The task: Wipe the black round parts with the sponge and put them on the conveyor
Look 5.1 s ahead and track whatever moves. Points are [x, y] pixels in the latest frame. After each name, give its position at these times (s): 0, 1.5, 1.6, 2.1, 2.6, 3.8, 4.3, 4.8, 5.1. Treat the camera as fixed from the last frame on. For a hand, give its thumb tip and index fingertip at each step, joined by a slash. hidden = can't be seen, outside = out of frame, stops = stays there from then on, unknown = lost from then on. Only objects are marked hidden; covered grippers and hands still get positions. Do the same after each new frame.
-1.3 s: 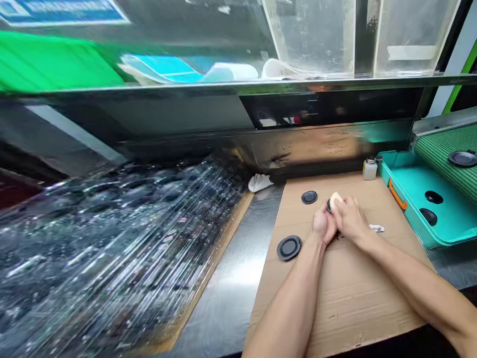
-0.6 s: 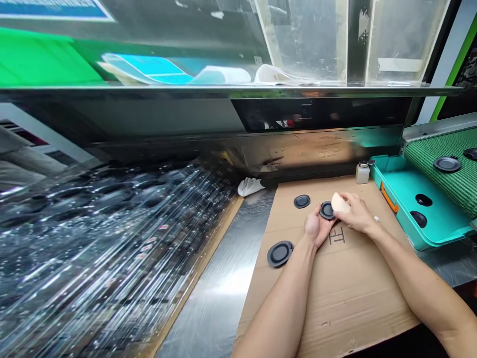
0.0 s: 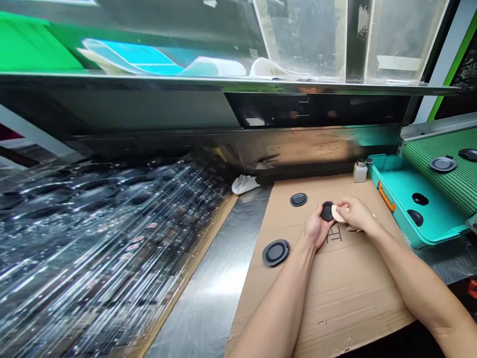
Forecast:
black round part: [327, 211] [326, 210] [327, 207] [325, 207] [324, 206] [324, 211] [317, 203] stops
cream half-round sponge: [338, 214] [338, 197] [342, 196] [328, 221] [327, 211] [345, 197] [349, 204] [349, 204] [351, 199]
left hand: [320, 203]/[330, 201] [319, 202]/[330, 200] [317, 202]/[327, 200] [318, 202]/[329, 199] [319, 202]/[328, 199] [316, 204]/[325, 198] [306, 200]/[317, 193] [298, 197]/[318, 193] [303, 194]/[320, 191]
right hand: [336, 208]/[335, 208] [338, 198]/[340, 191] [342, 194]/[342, 189] [332, 210]/[329, 212] [331, 205]/[329, 204] [347, 194]/[347, 191] [351, 200]/[354, 200] [352, 200]/[354, 204] [346, 196]/[346, 196]

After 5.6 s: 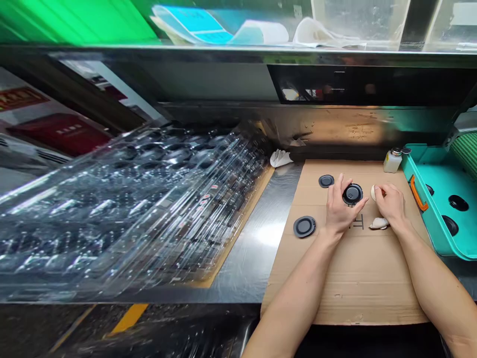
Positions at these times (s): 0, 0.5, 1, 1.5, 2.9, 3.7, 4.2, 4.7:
black round part: [353, 194] [354, 197] [364, 199] [293, 220] hidden hidden hidden hidden
black round part: outside outside outside outside outside [351, 192] stops
cream half-round sponge: [373, 193] hidden hidden hidden hidden [383, 195] [380, 190] [376, 191]
left hand: [362, 200]/[343, 178] [365, 197]/[352, 183] [372, 206]/[370, 188] [305, 224]/[298, 205] outside/[474, 152] [352, 189]/[356, 187] [347, 183]/[359, 180] [346, 181]/[359, 179]
right hand: [377, 188]/[376, 192] [364, 197]/[361, 187] [364, 192]/[362, 192] unknown

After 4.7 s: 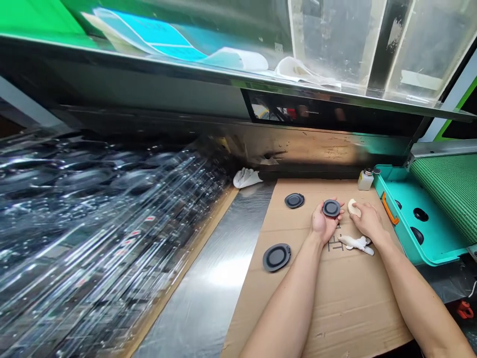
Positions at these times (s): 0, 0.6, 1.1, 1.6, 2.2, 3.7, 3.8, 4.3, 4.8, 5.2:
small white cloth: [356, 243] [352, 240] [330, 213] [371, 168] [368, 165] hidden [334, 216] [338, 209] stops
left hand: [324, 200]/[337, 197] [321, 198]/[335, 194] [327, 200]/[339, 199] [328, 200]/[341, 200] [328, 200]/[338, 197] [332, 205]/[343, 204] stops
right hand: [355, 214]/[354, 206] [347, 240]/[346, 235] [334, 213]/[331, 215] [374, 168]/[372, 168] [366, 166]/[365, 166] [340, 212]/[337, 216] [339, 215]/[337, 220] [342, 211]/[341, 215] [345, 208]/[343, 210] [341, 210]/[340, 213]

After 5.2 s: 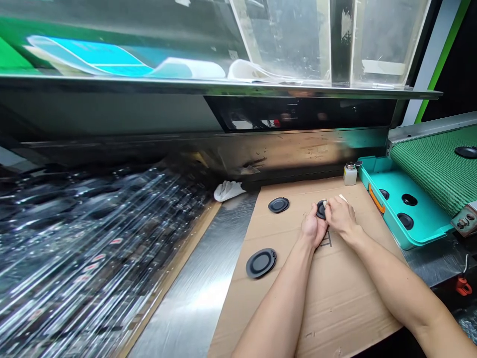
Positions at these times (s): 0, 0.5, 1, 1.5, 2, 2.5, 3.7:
black round part: [322, 209] [322, 209] [319, 207] [321, 207] [316, 207] [311, 209] [323, 221]
small white cloth: [326, 204] [334, 219] [328, 218] [335, 213] [342, 208] [349, 234] [349, 234]
left hand: [315, 204]/[325, 200] [313, 203]/[323, 197] [309, 204]/[320, 198] [313, 202]/[323, 198] [307, 202]/[316, 196] [298, 204]/[318, 201] [316, 199]/[330, 215]
right hand: [326, 207]/[326, 210] [333, 207]/[331, 210] [324, 212]/[323, 214] [322, 214]/[321, 218] [340, 198]/[341, 203] [337, 205]/[339, 195] [327, 210]/[328, 216]

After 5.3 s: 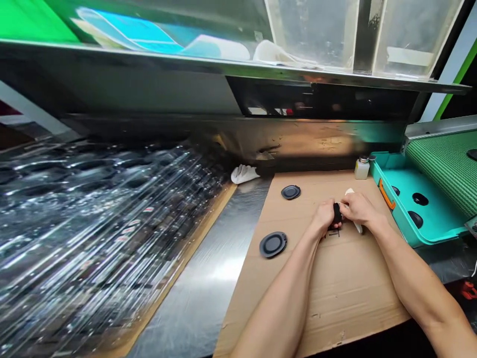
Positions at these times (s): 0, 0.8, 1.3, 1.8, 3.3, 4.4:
black round part: [337, 213] [326, 205] [331, 205] [336, 206] [326, 204] [342, 200]
cream half-round sponge: [349, 193] [350, 192] [352, 193] [355, 194] [331, 201] [354, 196]
left hand: [334, 198]/[342, 207] [323, 194]/[337, 197] unknown
right hand: [342, 205]/[344, 211] [347, 195]/[349, 195] unknown

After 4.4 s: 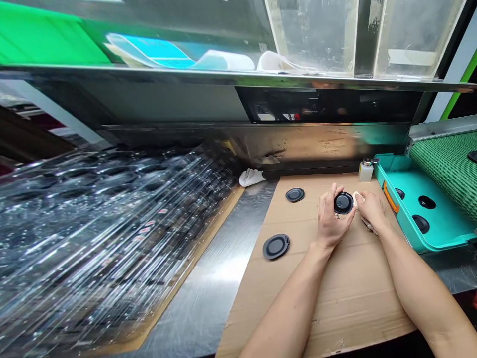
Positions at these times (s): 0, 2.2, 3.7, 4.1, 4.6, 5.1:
black round part: [473, 156] [392, 175] [332, 199] [331, 202] [332, 205] [334, 205]
left hand: [354, 207]/[336, 184] [394, 169]/[387, 169] [324, 194]/[337, 193] [323, 195]/[336, 193] [326, 199]/[336, 195] [329, 198]/[339, 196]

